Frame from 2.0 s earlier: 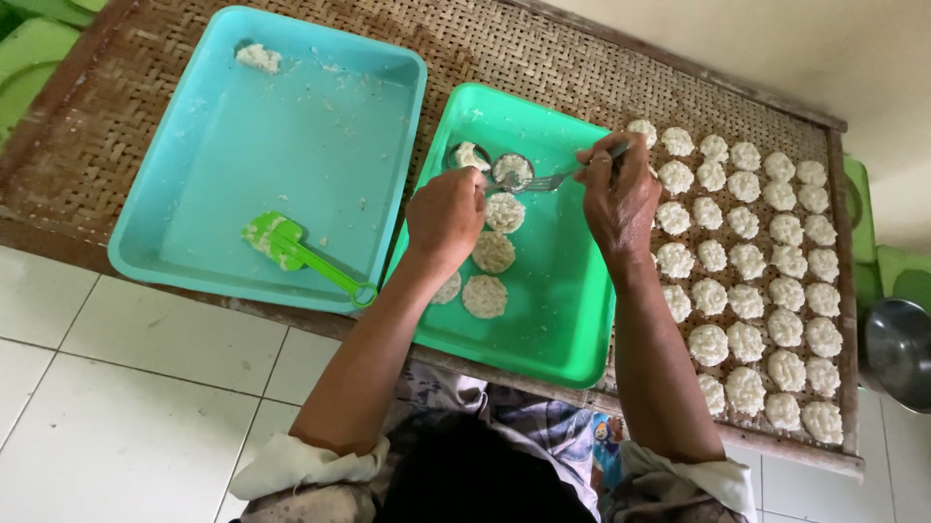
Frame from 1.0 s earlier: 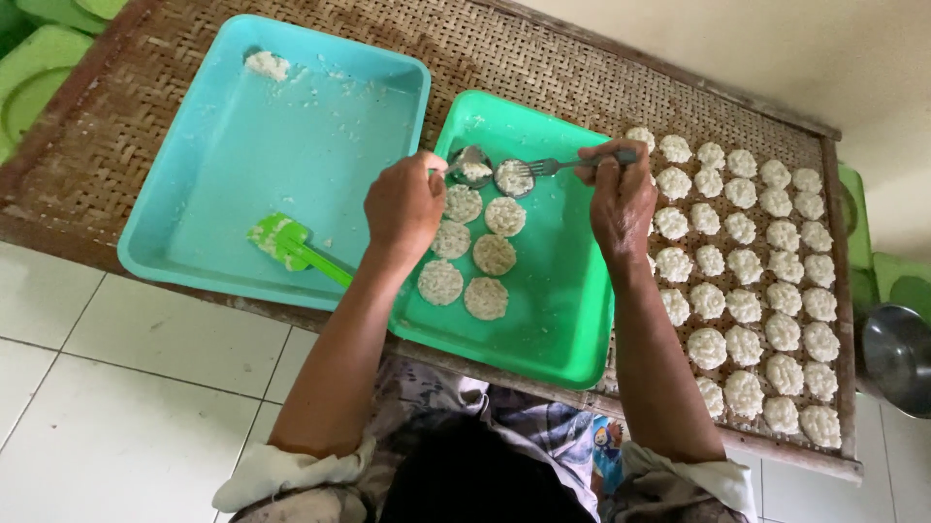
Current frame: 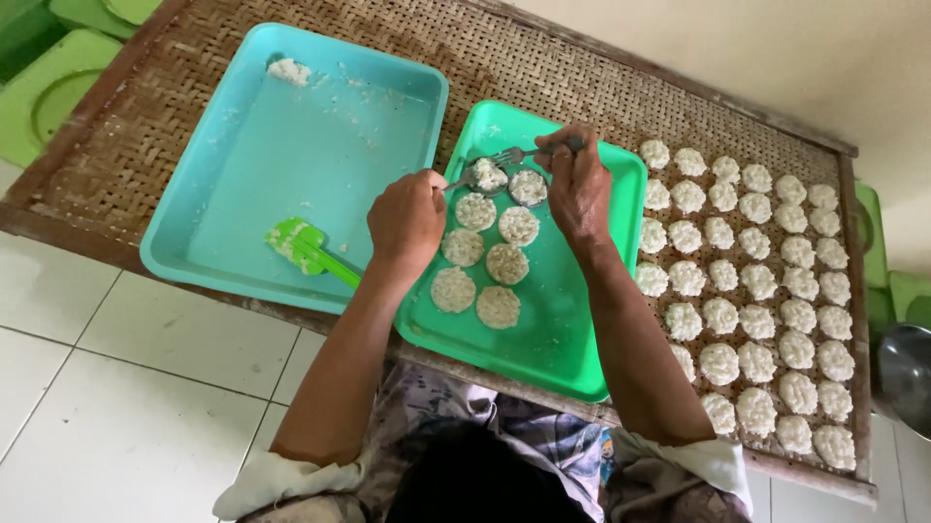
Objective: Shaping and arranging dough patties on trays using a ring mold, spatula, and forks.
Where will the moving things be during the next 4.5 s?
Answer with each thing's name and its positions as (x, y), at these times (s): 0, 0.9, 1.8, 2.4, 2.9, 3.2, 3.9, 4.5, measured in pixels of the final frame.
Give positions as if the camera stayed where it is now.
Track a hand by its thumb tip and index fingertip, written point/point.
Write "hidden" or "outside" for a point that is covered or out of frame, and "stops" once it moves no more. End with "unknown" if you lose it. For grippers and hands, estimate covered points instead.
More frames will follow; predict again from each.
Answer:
larger metal fork: (535, 151) (526, 150) (541, 166) (540, 155) (526, 159) (519, 159) (515, 156) (527, 166)
left hand: (437, 196)/(438, 193) (440, 189)/(441, 187) (456, 195)/(460, 192) (440, 197)/(442, 194) (425, 195)/(427, 189) stops
right hand: (564, 147)/(550, 142) (548, 151)/(530, 143) (559, 159)/(554, 155) (566, 154)/(554, 148) (552, 151)/(542, 148) (543, 147)/(538, 145) (540, 148)/(532, 143) (555, 162)/(545, 158)

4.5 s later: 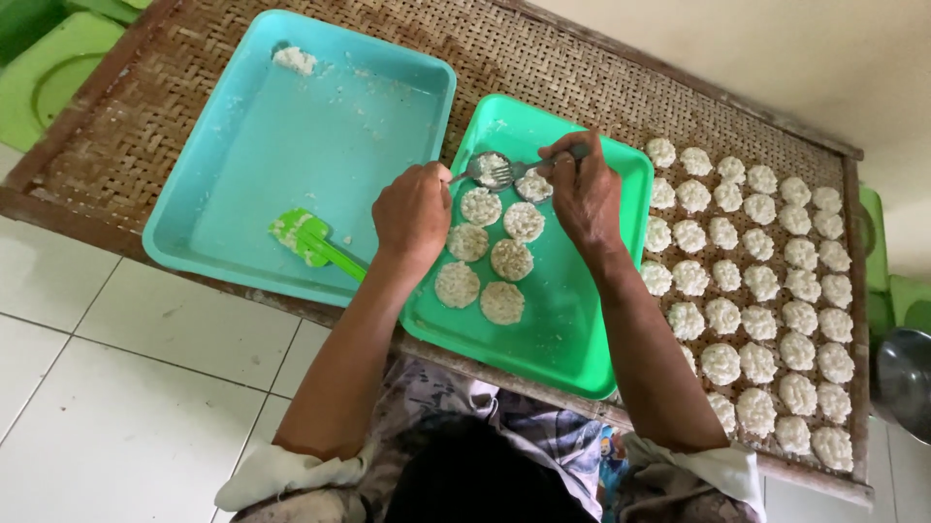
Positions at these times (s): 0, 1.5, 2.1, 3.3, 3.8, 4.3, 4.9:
smaller metal fork: (460, 177) (459, 179) (460, 182) (452, 175) (462, 184) (491, 172) (383, 165)
larger metal fork: (538, 163) (539, 158) (540, 160) (540, 158) (554, 156) (518, 184) (353, 196)
left hand: (438, 186)/(441, 185) (441, 188)/(442, 187) (441, 189)/(443, 189) (431, 186)/(433, 186) (445, 192)/(447, 191) (468, 191)/(479, 193) (367, 202)/(381, 193)
right hand: (567, 159)/(557, 155) (574, 153)/(562, 148) (571, 157)/(560, 151) (578, 149)/(568, 143) (590, 150)/(578, 144) (514, 199)/(494, 198) (535, 205)/(512, 182)

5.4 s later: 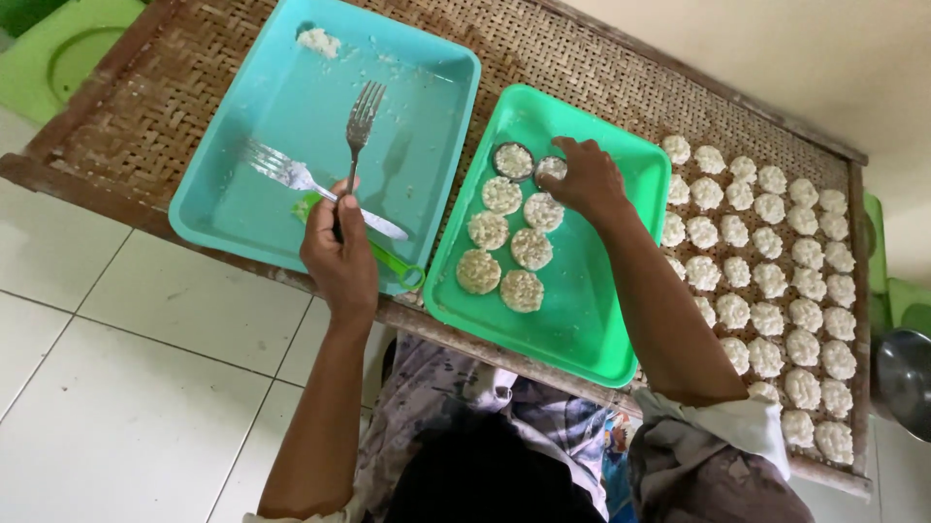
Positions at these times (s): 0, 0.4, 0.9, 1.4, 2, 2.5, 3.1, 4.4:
smaller metal fork: (355, 154) (354, 154) (356, 159) (358, 160) (366, 164) (207, 139) (216, 120) (161, 103)
larger metal fork: (326, 190) (325, 186) (327, 188) (330, 189) (336, 193) (196, 181) (194, 158) (148, 142)
metal ring mold: (550, 173) (547, 165) (551, 172) (560, 163) (578, 296) stops
green plastic spatula: (364, 243) (364, 243) (364, 243) (364, 243) (364, 243) (364, 243) (357, 232) (404, 211)
left hand: (344, 197)/(348, 175) (342, 196)/(347, 177) (345, 199)/(350, 179) (348, 200)/(352, 182) (359, 202)/(362, 186) (207, 174)/(220, 158) (218, 168)/(225, 152) (163, 140)/(180, 124)
right hand: (542, 181)/(556, 144) (536, 179)/(550, 147) (550, 167)/(557, 143) (576, 153)/(569, 152) (596, 279)/(590, 277) (587, 275)/(597, 266) (381, 248)/(353, 219) (412, 209)/(401, 200)

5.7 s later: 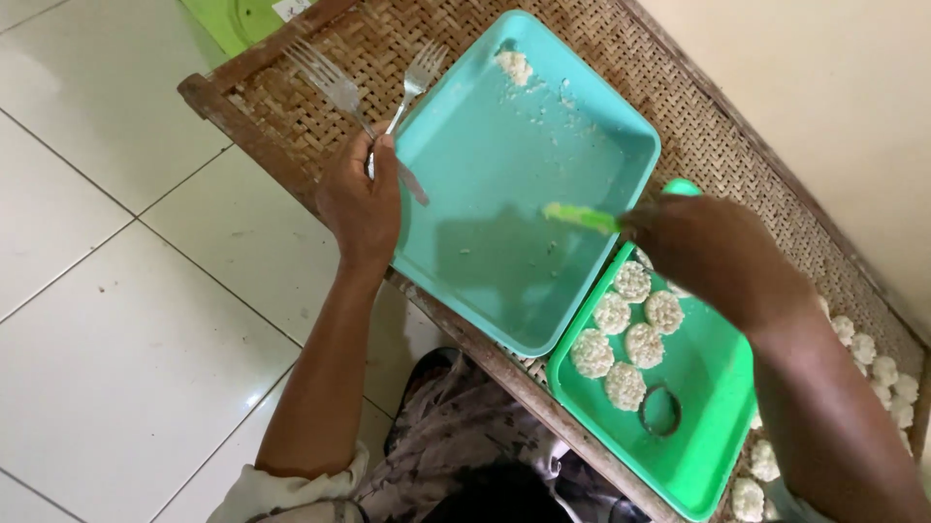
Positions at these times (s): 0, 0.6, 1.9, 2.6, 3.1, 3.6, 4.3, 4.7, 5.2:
smaller metal fork: (400, 108) (404, 113) (422, 99) (422, 96) (427, 93) (421, 94) (424, 94) (423, 83) (420, 73)
larger metal fork: (364, 125) (368, 126) (389, 103) (391, 98) (395, 98) (389, 95) (391, 99) (389, 90) (386, 79)
green plastic spatula: (617, 224) (605, 216) (527, 268) (639, 157) (601, 148) (565, 88) (601, 149) (587, 117) (565, 90)
light blue plastic tray: (512, 182) (516, 183) (517, 198) (503, 195) (507, 201) (504, 200) (507, 202) (506, 197) (502, 190)
left hand: (383, 143)/(390, 131) (387, 145)/(393, 133) (396, 117)/(401, 113) (401, 116)/(406, 111) (403, 117)/(408, 113) (401, 114)/(404, 110) (401, 117)/(407, 111) (397, 109)/(403, 105) (400, 105)/(397, 98)
right hand: (654, 236)/(616, 225) (635, 228)/(621, 231) (532, 284)/(531, 260) (641, 167)/(639, 158) (607, 159)/(604, 140) (582, 110)/(568, 95) (610, 160)/(601, 149) (600, 118)/(587, 111) (568, 98)/(561, 84)

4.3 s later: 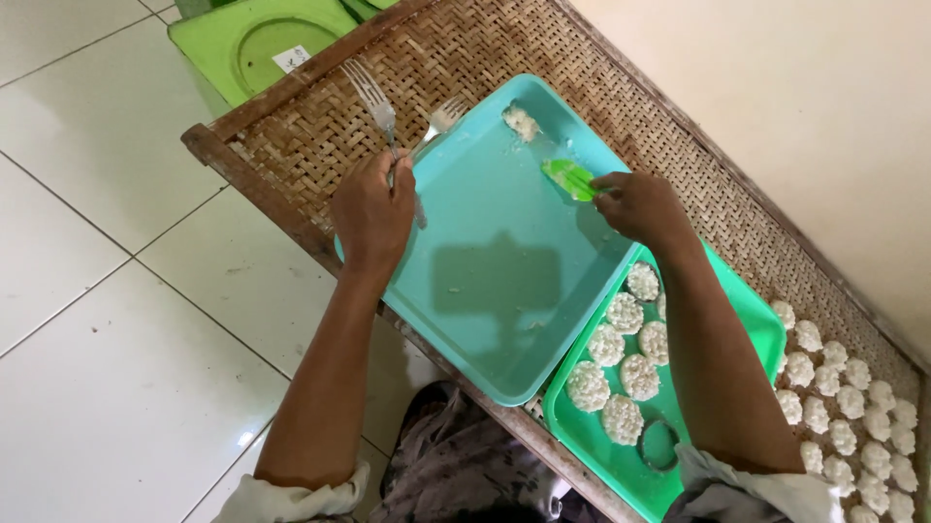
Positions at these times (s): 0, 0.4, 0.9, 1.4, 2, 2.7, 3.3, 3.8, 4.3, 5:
smaller metal fork: (423, 141) (422, 132) (420, 123) (416, 128) (579, 296) (674, 494) (698, 522) (673, 502) (703, 500) (677, 485)
larger metal fork: (391, 145) (390, 138) (387, 128) (384, 137) (543, 292) (666, 474) (684, 501) (659, 484) (688, 482) (655, 472)
green plastic spatula: (594, 189) (579, 158) (559, 133) (535, 173) (764, 502) (723, 507) (730, 500) (741, 504) (735, 505) (756, 501)
lump of white dough: (521, 123) (521, 123) (514, 104) (490, 139) (720, 461) (674, 464) (649, 457) stops
left hand: (401, 162)/(406, 156) (397, 156)/(403, 151) (400, 152)/(398, 145) (391, 150)/(399, 142) (546, 314)/(554, 306) (657, 507)/(645, 491) outside/(673, 515) (653, 514)/(639, 499) (691, 510)/(674, 490) (660, 500)/(648, 481)
right hand: (603, 200)/(594, 188) (592, 160)/(580, 152) (562, 140)/(555, 127) (537, 182)/(532, 159) outside/(772, 498) outside/(746, 516) outside/(754, 514) outside/(763, 516) outside/(756, 514) outside/(783, 512)

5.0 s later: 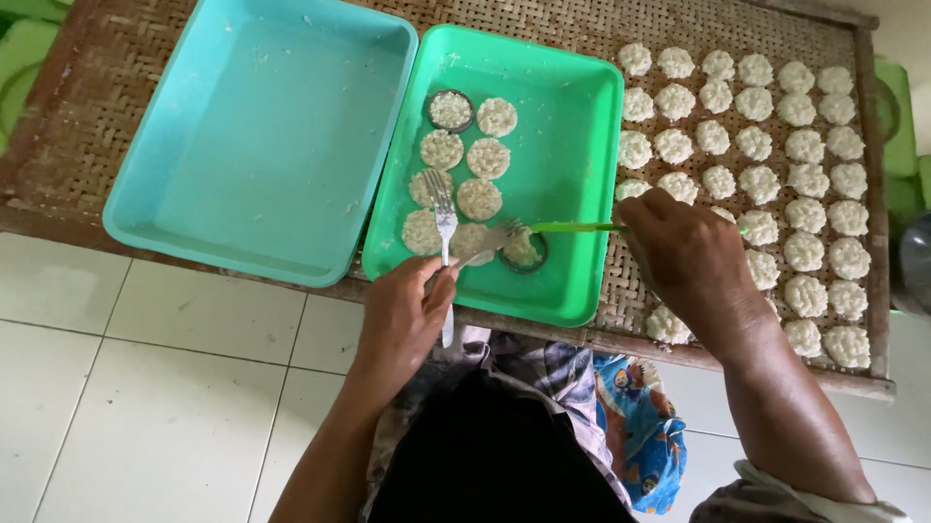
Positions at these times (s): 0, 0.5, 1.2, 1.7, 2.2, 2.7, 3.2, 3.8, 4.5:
smaller metal fork: (474, 254) (510, 273) (280, 250) (98, 303) (197, 250) (510, 256) (467, 273) (480, 265) (496, 256)
larger metal fork: (445, 254) (485, 267) (239, 282) (69, 351) (173, 297) (510, 283) (649, 251) (625, 245) (602, 242)
green plastic spatula: (614, 227) (603, 238) (490, 176) (255, 216) (232, 231) stops
left hand: (454, 275)/(451, 266) (490, 290)/(488, 280) (264, 297)/(277, 272) (96, 361)/(112, 331) (201, 307)/(213, 299) (493, 292)/(480, 279) (450, 299)/(455, 275) (464, 285)/(472, 268) (479, 276)/(486, 259)
right hand: (635, 232)/(625, 221) (608, 240)/(601, 239) (489, 201)/(488, 170) (233, 223)/(241, 205) (285, 288)/(272, 265) (560, 305)/(559, 305) (705, 274)/(714, 271) (651, 255)/(651, 252) (624, 248)/(613, 250)

